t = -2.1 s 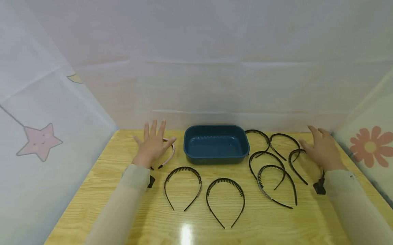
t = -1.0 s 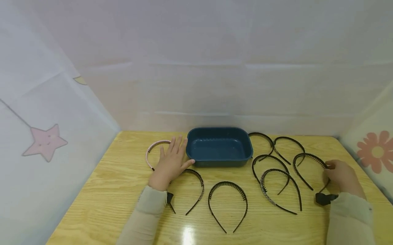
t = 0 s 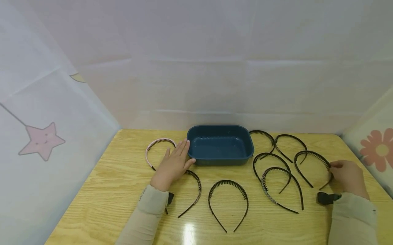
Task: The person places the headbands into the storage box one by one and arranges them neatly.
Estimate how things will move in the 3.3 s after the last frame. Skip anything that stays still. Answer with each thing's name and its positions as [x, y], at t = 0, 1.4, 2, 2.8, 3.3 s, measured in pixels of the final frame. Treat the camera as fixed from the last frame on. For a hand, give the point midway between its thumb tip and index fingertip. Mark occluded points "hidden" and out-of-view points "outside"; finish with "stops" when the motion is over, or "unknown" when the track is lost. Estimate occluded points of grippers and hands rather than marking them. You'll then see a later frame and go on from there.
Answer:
black toothed headband: [313, 169] [304, 152] [285, 143] [254, 139] [234, 137]
right hand: [328, 166] [317, 151] [296, 145] [266, 141] [247, 136]

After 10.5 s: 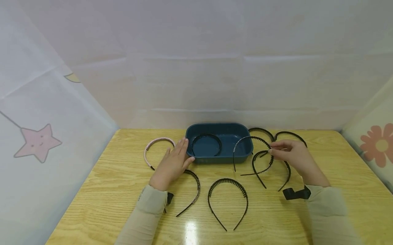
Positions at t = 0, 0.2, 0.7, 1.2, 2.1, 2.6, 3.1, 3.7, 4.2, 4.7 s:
black patterned headband: [253, 155] [248, 151] [236, 139] [229, 138] [224, 145] stops
right hand: [264, 147] [260, 145] [250, 136] [239, 134] [235, 137] [242, 136] [257, 139] [270, 148] [274, 155] [275, 157]

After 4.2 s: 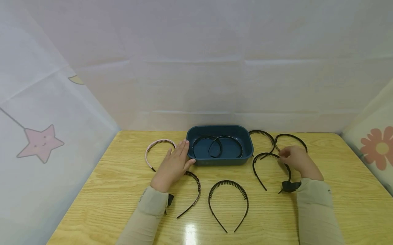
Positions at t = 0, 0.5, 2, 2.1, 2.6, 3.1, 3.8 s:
black toothed headband: [271, 171] [272, 172] [277, 157] [278, 155] [275, 144] [269, 135] hidden
right hand: [274, 157] [275, 159] [285, 147] [286, 146] [287, 138] [282, 134] unknown

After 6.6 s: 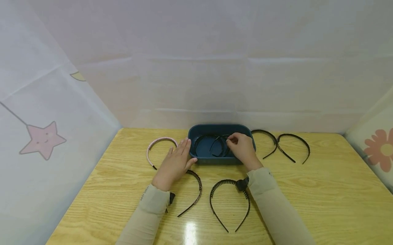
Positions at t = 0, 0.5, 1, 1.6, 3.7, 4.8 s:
thin black headband: [294, 147] [294, 147] [294, 147] [294, 147] hidden [290, 138]
right hand: [222, 141] [234, 136] [258, 133] [287, 133] unknown

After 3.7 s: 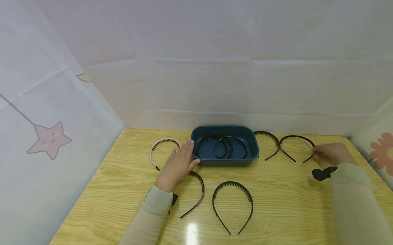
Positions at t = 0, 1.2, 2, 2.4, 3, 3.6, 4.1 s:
thin black headband: hidden [293, 140] [276, 132] [266, 128] [248, 129] [237, 134] [233, 138]

